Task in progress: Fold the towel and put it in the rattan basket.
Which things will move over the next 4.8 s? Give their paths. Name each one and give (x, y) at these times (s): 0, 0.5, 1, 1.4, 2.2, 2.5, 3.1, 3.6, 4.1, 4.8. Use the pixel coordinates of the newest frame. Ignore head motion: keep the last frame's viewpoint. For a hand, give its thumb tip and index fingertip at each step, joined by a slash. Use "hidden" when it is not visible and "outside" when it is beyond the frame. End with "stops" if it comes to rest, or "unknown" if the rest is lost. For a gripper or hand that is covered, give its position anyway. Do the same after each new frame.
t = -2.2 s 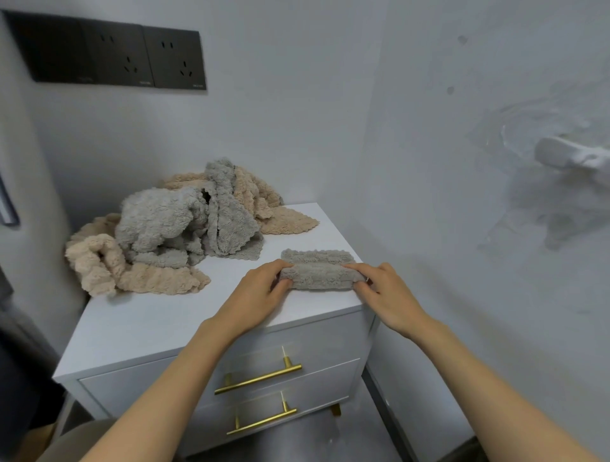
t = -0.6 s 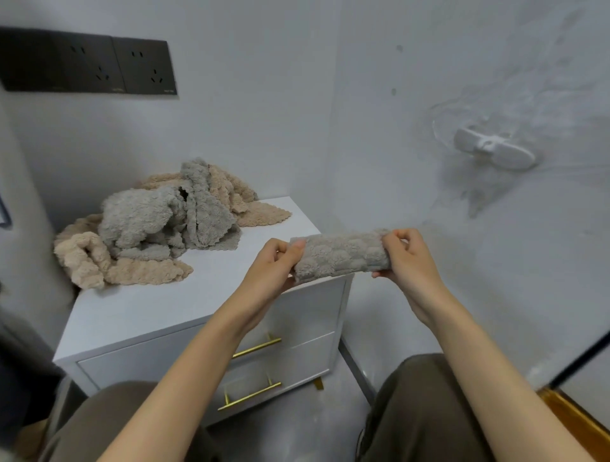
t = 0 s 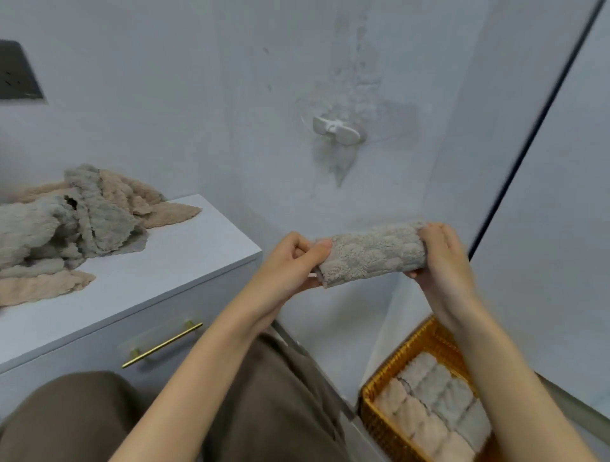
grey textured towel: (372, 253) (498, 343) (487, 387) (446, 381) (424, 368) (423, 373) (430, 377) (430, 377) hidden hidden
left hand: (328, 242)/(314, 257) (461, 332)/(444, 340) (450, 386)/(444, 387) (417, 388)/(420, 375) (408, 381)/(407, 364) (410, 377)/(409, 360) (423, 353)/(428, 345) (340, 277)/(351, 265) (129, 244)/(137, 225) (89, 266)/(91, 244)
right hand: (417, 231)/(417, 236) (535, 320)/(515, 320) (500, 374)/(491, 371) (450, 367)/(451, 375) (424, 363)/(429, 356) (421, 375)/(427, 363) (444, 359)/(435, 346) (384, 291)/(371, 276) (209, 236)/(192, 226) (128, 233)/(136, 239)

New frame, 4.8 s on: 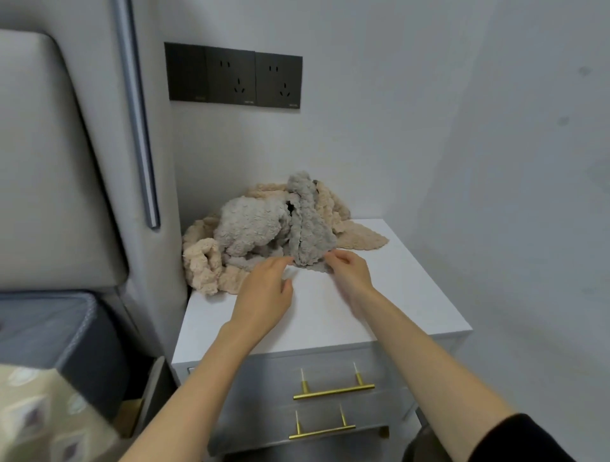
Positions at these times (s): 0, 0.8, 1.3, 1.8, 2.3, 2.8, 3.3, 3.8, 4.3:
grey textured towel: (308, 224) (373, 251) (392, 270) (371, 295) (380, 291) (362, 277) (365, 266) (369, 302) (341, 316)
beige textured towel: (355, 234) (370, 297) (418, 259) stops
left hand: (287, 279)/(292, 256) (328, 271)/(315, 226) (338, 274)/(352, 263) (342, 264)/(345, 278) (334, 266)/(329, 279) (296, 244)/(294, 234) (286, 229)/(288, 231) (305, 249)/(302, 254) (308, 262)/(299, 256)
right hand: (322, 253)/(323, 258) (430, 219)/(428, 220) (470, 270)/(463, 271) (411, 279)/(402, 263) (430, 241)/(438, 251) (451, 246)/(467, 236) (466, 248)/(463, 236) (453, 259)/(449, 262) (382, 288)/(382, 286)

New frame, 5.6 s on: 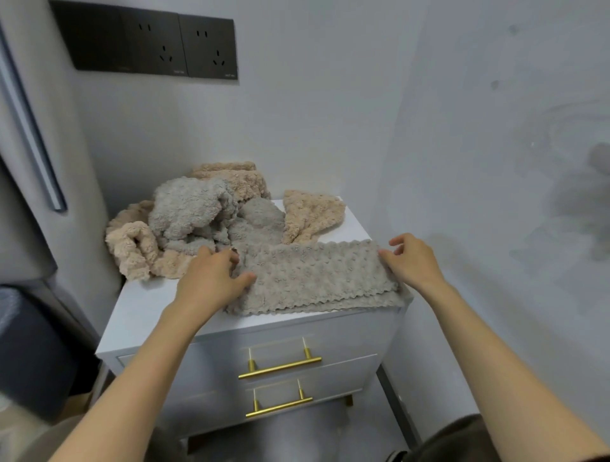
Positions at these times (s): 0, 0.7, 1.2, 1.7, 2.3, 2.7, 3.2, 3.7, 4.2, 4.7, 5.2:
grey textured towel: (315, 277) (315, 277) (314, 280) (318, 279) (318, 280) (327, 291) (351, 269) (347, 273) (351, 270) (355, 267) (359, 268)
left hand: (255, 272)/(234, 262) (238, 264)/(226, 268) (244, 272)/(220, 254) (312, 272)/(310, 240) (282, 257)/(280, 244) (276, 262)/(267, 269) (323, 281)/(310, 263) (325, 292)/(329, 271) (317, 318)/(329, 291) (321, 289)/(314, 302) (326, 282)/(312, 289)
right hand: (381, 248)/(388, 248) (392, 277)/(403, 280) (395, 292)/(401, 280) (375, 250)/(377, 266) (378, 250)/(403, 252) (408, 257)/(406, 262) (379, 215)/(378, 193) (378, 291)/(364, 270) (366, 341)/(355, 302) (386, 309)/(373, 303) (394, 299)/(403, 319)

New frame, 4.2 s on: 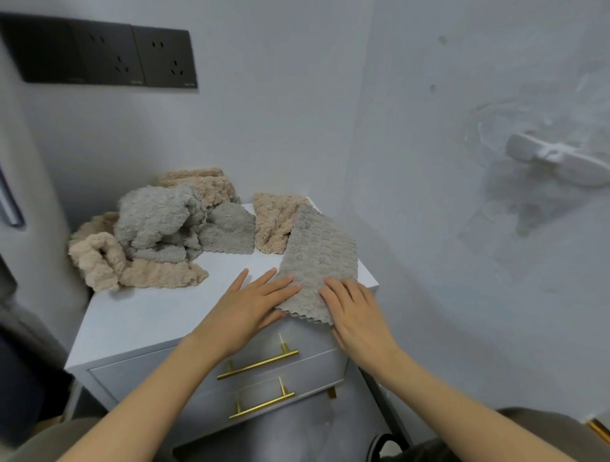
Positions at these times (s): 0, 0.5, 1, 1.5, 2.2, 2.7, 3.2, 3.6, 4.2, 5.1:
left hand: (288, 311)/(299, 285) (290, 283)/(285, 297) (296, 277)/(283, 285) (305, 290)/(309, 284) (299, 274)/(297, 284) (296, 265)/(286, 260) (307, 288)/(316, 274) (301, 281)/(312, 263) (295, 263)/(290, 272) (294, 283)/(310, 258)
right hand: (337, 329)/(324, 294) (351, 297)/(340, 292) (360, 287)/(370, 305) (354, 307)/(339, 289) (362, 278)/(358, 281) (359, 268)/(369, 265) (348, 293)/(337, 273) (363, 291)/(349, 271) (362, 265)/(365, 268) (358, 285)/(342, 262)

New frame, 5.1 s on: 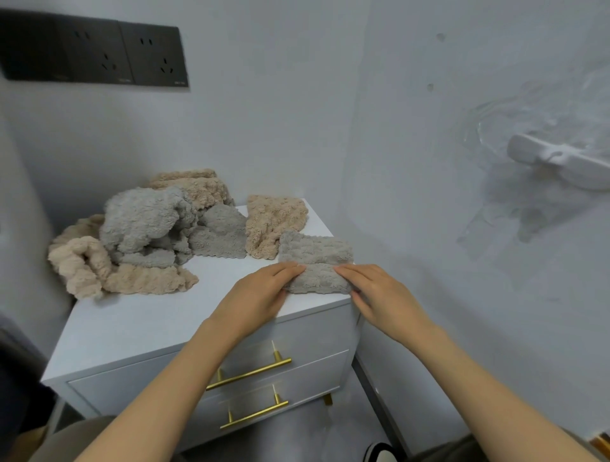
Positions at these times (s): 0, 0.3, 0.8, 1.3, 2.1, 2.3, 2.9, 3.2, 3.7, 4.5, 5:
grey textured towel: (315, 266) (318, 272) (313, 274) (315, 273) (309, 279) (308, 274) (309, 277) (317, 268) (390, 307) outside outside
left hand: (287, 288)/(304, 262) (287, 272)/(298, 257) (282, 259)/(278, 243) (289, 289)/(304, 261) (281, 273)/(286, 263) (278, 269)/(266, 280) (289, 279)/(280, 268) (296, 270)/(292, 270) (341, 296)/(314, 311) outside outside
right hand: (353, 290)/(337, 266) (353, 274)/(340, 262) (349, 261)/(348, 258) (341, 293)/(332, 267) (340, 269)/(330, 266) (337, 262)/(335, 261) (338, 267)/(353, 276) (348, 251)/(348, 256) (435, 267)/(453, 278) outside outside

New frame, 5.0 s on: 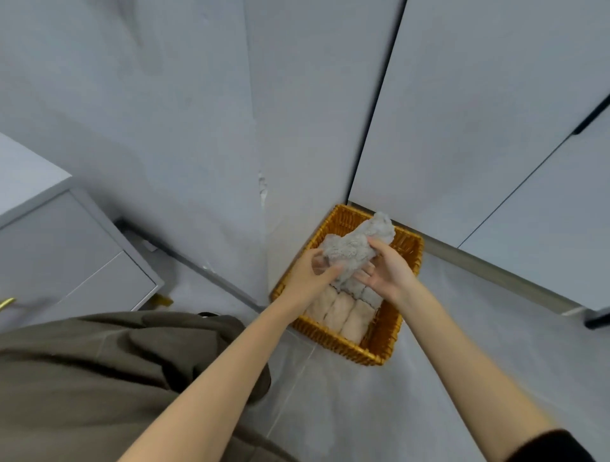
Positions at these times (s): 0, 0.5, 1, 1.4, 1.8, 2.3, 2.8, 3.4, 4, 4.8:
grey textured towel: (357, 245) (348, 263) (341, 261) (342, 262) (344, 269) (344, 269) hidden hidden hidden hidden
left hand: (342, 264)/(329, 253) (311, 277)/(308, 263) (310, 277)/(310, 263) (314, 261)/(315, 247) (308, 252)/(311, 236) (207, 210)/(218, 188) outside outside outside outside
right hand: (363, 240)/(358, 240) (351, 255)/(353, 262) (343, 254)/(360, 257) (354, 256)/(364, 252) (350, 255)/(346, 254) (264, 216)/(249, 213) outside outside outside outside/(8, 173)

